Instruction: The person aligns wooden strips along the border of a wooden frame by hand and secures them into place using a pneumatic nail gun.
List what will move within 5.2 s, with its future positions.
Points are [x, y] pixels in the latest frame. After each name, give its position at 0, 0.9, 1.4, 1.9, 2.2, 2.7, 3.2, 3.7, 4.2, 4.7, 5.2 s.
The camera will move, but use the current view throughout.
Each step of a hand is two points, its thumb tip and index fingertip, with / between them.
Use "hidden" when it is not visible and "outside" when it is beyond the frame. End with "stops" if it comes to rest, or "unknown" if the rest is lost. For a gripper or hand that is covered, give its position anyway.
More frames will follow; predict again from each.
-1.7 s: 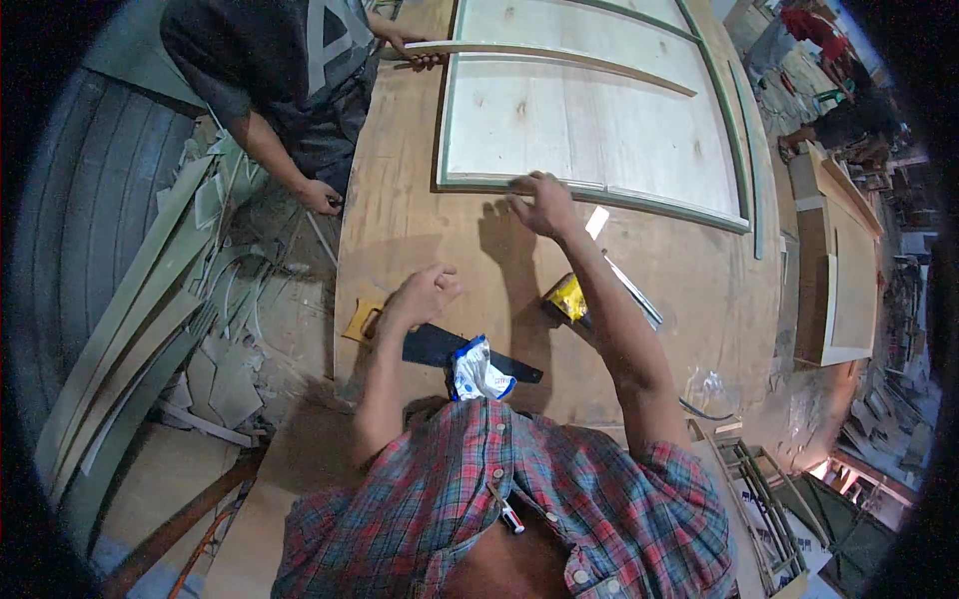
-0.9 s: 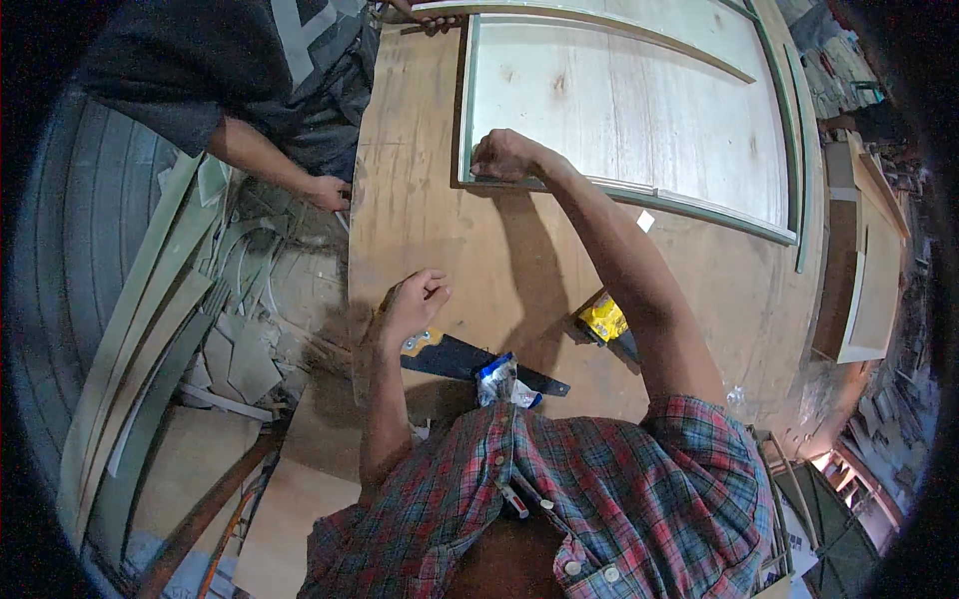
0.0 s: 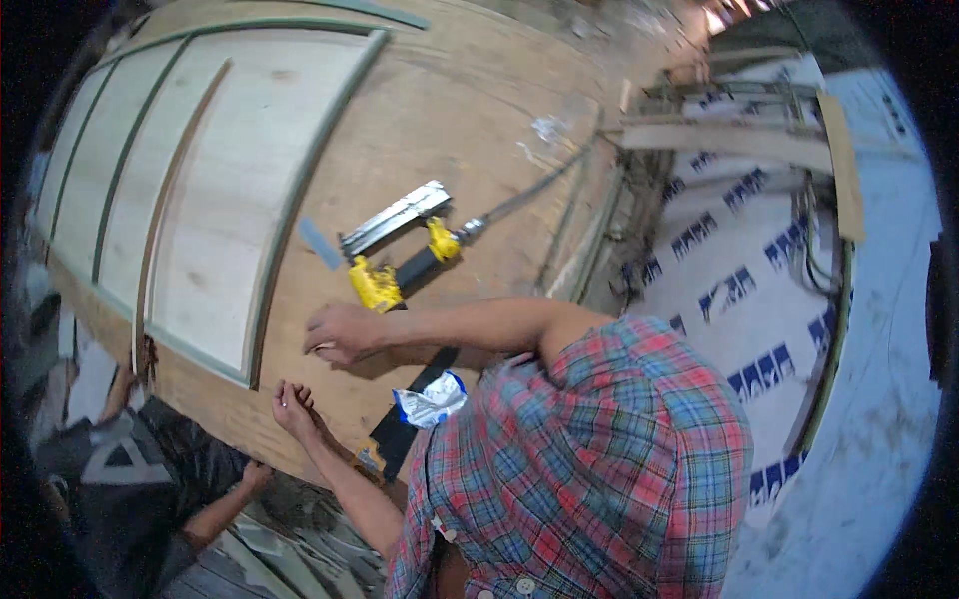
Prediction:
yellow pneumatic nail gun: [402, 258] [402, 258] [402, 258] [402, 258] [402, 258] [402, 258] [402, 258] [402, 258] [402, 258] [401, 271] [379, 268]
left hand: [287, 381]/[286, 378] [337, 380]/[320, 380] [503, 165]/[484, 153] [527, 66]/[507, 54] [520, 58]/[496, 46] [524, 56]/[497, 47] [537, 60]/[513, 48] [538, 60]/[517, 56] [604, 246]/[590, 248] [489, 301]/[464, 313] [441, 367]/[424, 369]
right hand: [322, 352]/[312, 349] [593, 327]/[592, 327] [644, 177]/[641, 175] [646, 232]/[645, 233] [633, 172]/[631, 173] [571, 150]/[568, 151] [565, 146]/[563, 144] [579, 111]/[572, 108] [591, 175]/[583, 174] [455, 252]/[428, 250] [391, 290]/[349, 271]

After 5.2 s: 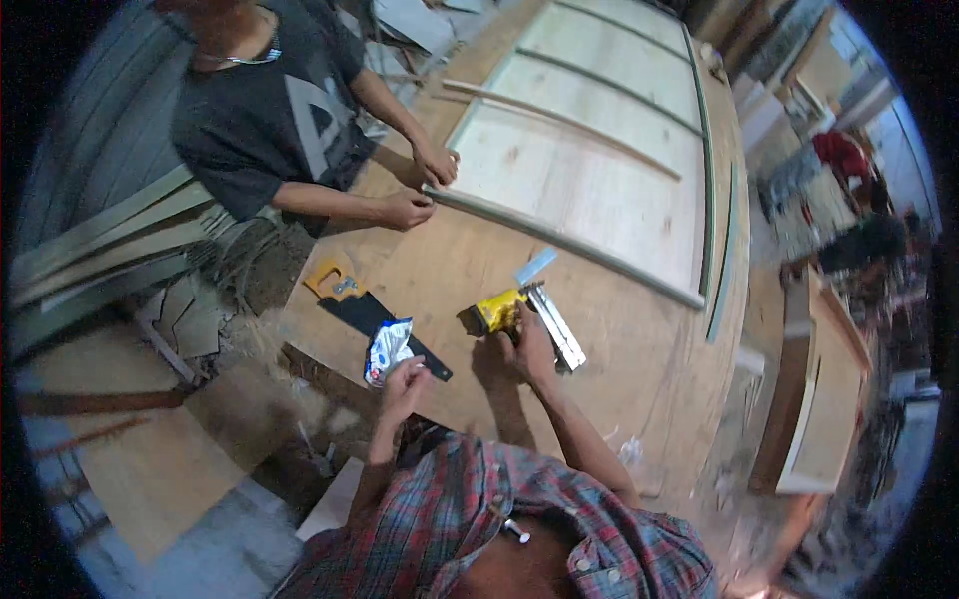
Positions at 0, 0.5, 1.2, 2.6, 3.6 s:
left hand: [428, 369]/[425, 354] [426, 205]/[431, 198] [372, 289]/[371, 283] [283, 291]/[287, 285] [380, 199]/[382, 200]
right hand: [503, 330]/[520, 295] [508, 357]/[533, 326] [510, 351]/[538, 320] [459, 198]/[461, 198] [461, 205]/[466, 206]

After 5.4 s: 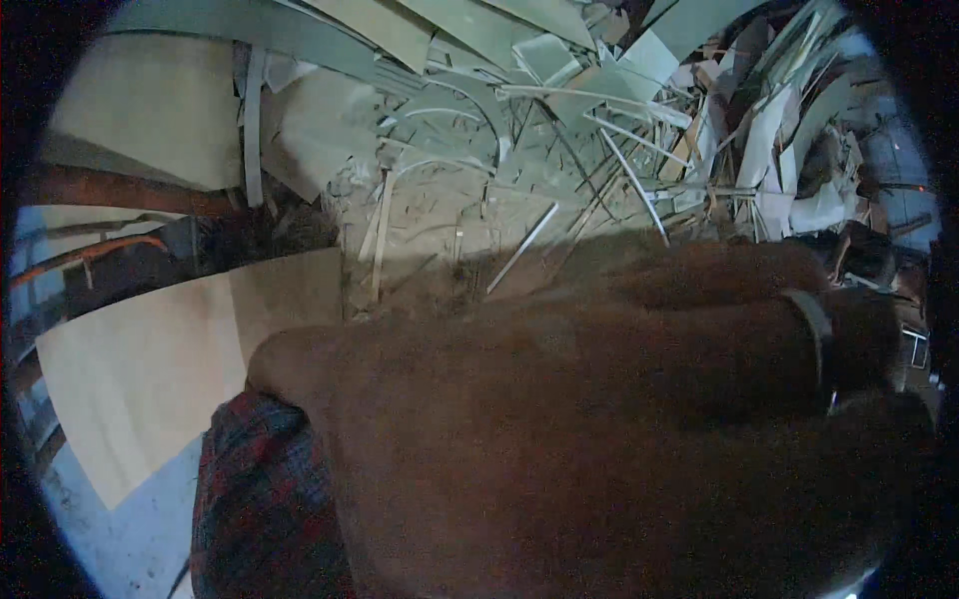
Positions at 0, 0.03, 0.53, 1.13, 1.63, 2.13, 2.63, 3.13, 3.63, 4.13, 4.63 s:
yellow pneumatic nail gun: [599, 549] [599, 549] [599, 549] [599, 549] [599, 549] [599, 549] [599, 549] [599, 549] [596, 544] [608, 521] [622, 500]
left hand: outside/[754, 549] outside/[735, 538] [614, 471]/[654, 394] [603, 419]/[618, 402] [461, 361]/[453, 351] [617, 326]/[620, 319] [638, 392]/[645, 388] [635, 404]/[642, 390] [635, 406]/[642, 392] [637, 448]/[646, 443] [653, 449]/[664, 449]
right hand: [564, 409]/[583, 390] [563, 410]/[581, 391] [559, 437]/[590, 423] [571, 489]/[590, 490] [619, 470]/[630, 473] [539, 528]/[545, 535] [532, 528]/[537, 536] [574, 542]/[592, 549] [578, 536]/[600, 534] [587, 510]/[612, 506] [605, 488]/[627, 485]

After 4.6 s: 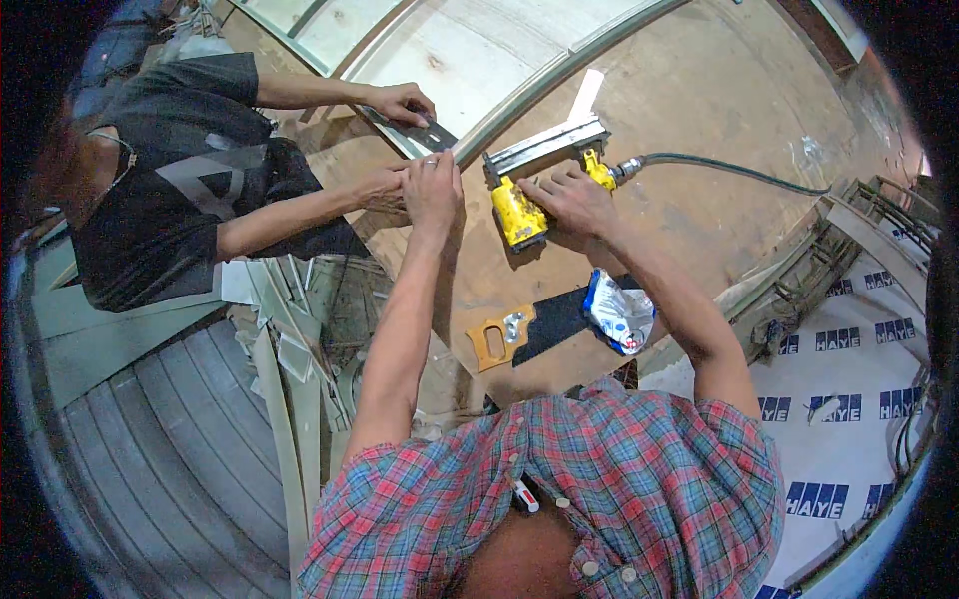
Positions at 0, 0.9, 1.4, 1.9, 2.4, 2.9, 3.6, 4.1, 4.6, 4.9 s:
yellow pneumatic nail gun: [545, 184] [533, 180] [528, 184] [519, 200] [521, 190] [524, 188] [563, 156] [562, 155] [563, 153] [561, 167]
thin pale wooden trim strip: [512, 100] [506, 111] [502, 115] [466, 146] [502, 109] [506, 110] [532, 85] [519, 97] [521, 94] [503, 103]
left hand: [457, 166]/[449, 146] [451, 167]/[446, 150] [449, 168]/[446, 152] [424, 172]/[436, 156] [426, 169]/[438, 159] [431, 167]/[442, 159] [478, 137]/[472, 125] [475, 143]/[468, 133] [468, 144]/[464, 131] [447, 154]/[447, 135]
right hand: [546, 206]/[524, 177] [536, 194]/[509, 177] [539, 193]/[517, 176] [523, 209]/[501, 190] [520, 204]/[498, 188] [520, 204]/[503, 189] [565, 173]/[537, 150] [561, 167]/[533, 151] [561, 171]/[538, 155] [559, 188]/[536, 162]

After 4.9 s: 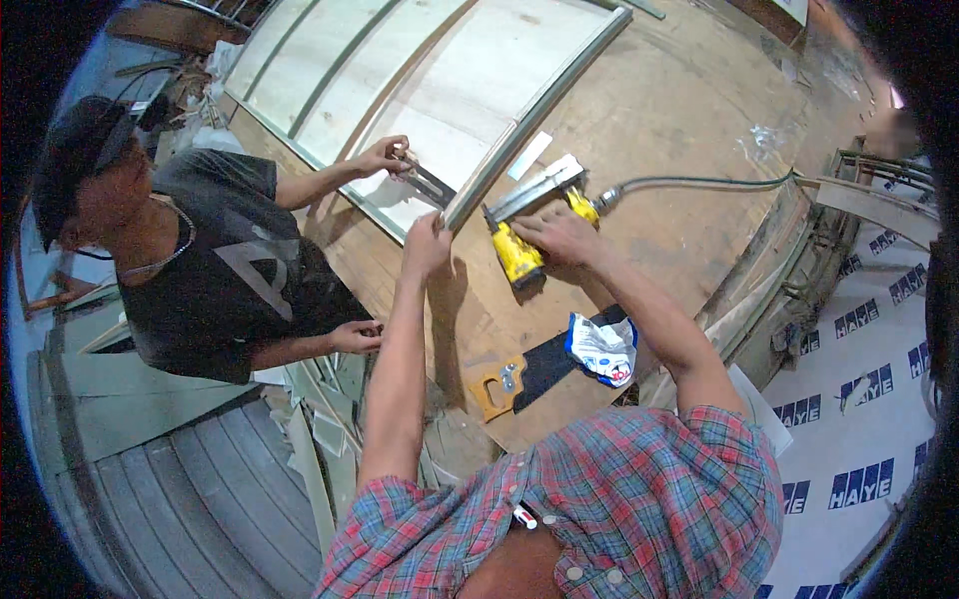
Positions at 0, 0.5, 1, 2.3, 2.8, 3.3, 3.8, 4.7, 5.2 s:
yellow pneumatic nail gun: [536, 223] [620, 236] [651, 219] [656, 147] [601, 152] [591, 151] [600, 151] stops
thin pale wooden trim strip: [481, 174] [490, 166] [490, 166] [490, 166] [491, 179] [494, 184] [488, 183] [494, 174] [501, 170]
left hand: [440, 227]/[438, 210] [455, 416]/[446, 405] [449, 431]/[435, 420] [537, 286]/[500, 276] [518, 158]/[501, 145] [517, 161]/[504, 147] [510, 143]/[506, 130] [511, 139]/[515, 134] [523, 141]/[517, 135]
right hand: [540, 242]/[515, 222] [619, 265]/[598, 227] [652, 232]/[629, 212] [661, 168]/[634, 141] [612, 174]/[582, 147] [602, 168]/[571, 149] [609, 169]/[578, 145] stops

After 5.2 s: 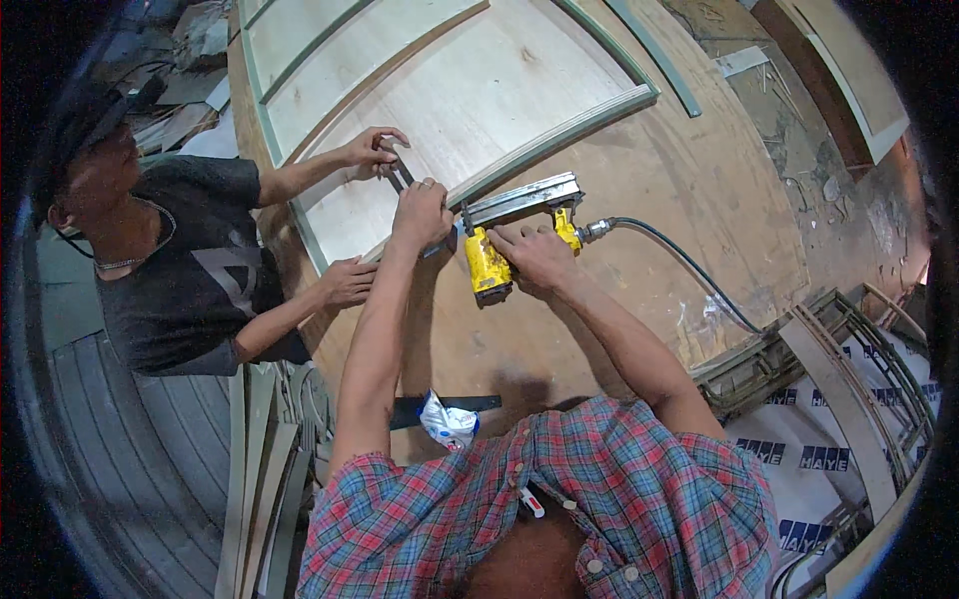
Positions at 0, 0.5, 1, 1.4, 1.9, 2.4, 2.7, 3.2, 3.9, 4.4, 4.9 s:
yellow pneumatic nail gun: [517, 240] [517, 237] [515, 236] [593, 201] [621, 182] [663, 162] [664, 165] [660, 165] [661, 160] [650, 168] [648, 164]
thin pale wooden trim strip: [415, 225] [414, 223] [414, 222] [421, 221] [452, 197] [465, 189] [475, 184] [470, 180] [461, 181] [481, 173] [469, 176]
left hand: [443, 204]/[440, 194] [447, 210]/[440, 193] [446, 207]/[438, 193] [469, 196]/[463, 164] [550, 154]/[545, 133] [568, 145]/[555, 122] [565, 144]/[552, 129] [559, 144]/[551, 127] [555, 144]/[552, 125] [551, 149]/[543, 131] [550, 147]/[543, 128]
right hand: [516, 258]/[495, 228] [516, 255]/[498, 232] [513, 254]/[497, 233] [590, 228]/[575, 187] [621, 206]/[604, 169] [665, 179]/[646, 148] [663, 183]/[649, 153] [660, 178]/[644, 153] [658, 177]/[643, 151] [650, 179]/[637, 160] [650, 178]/[636, 155]

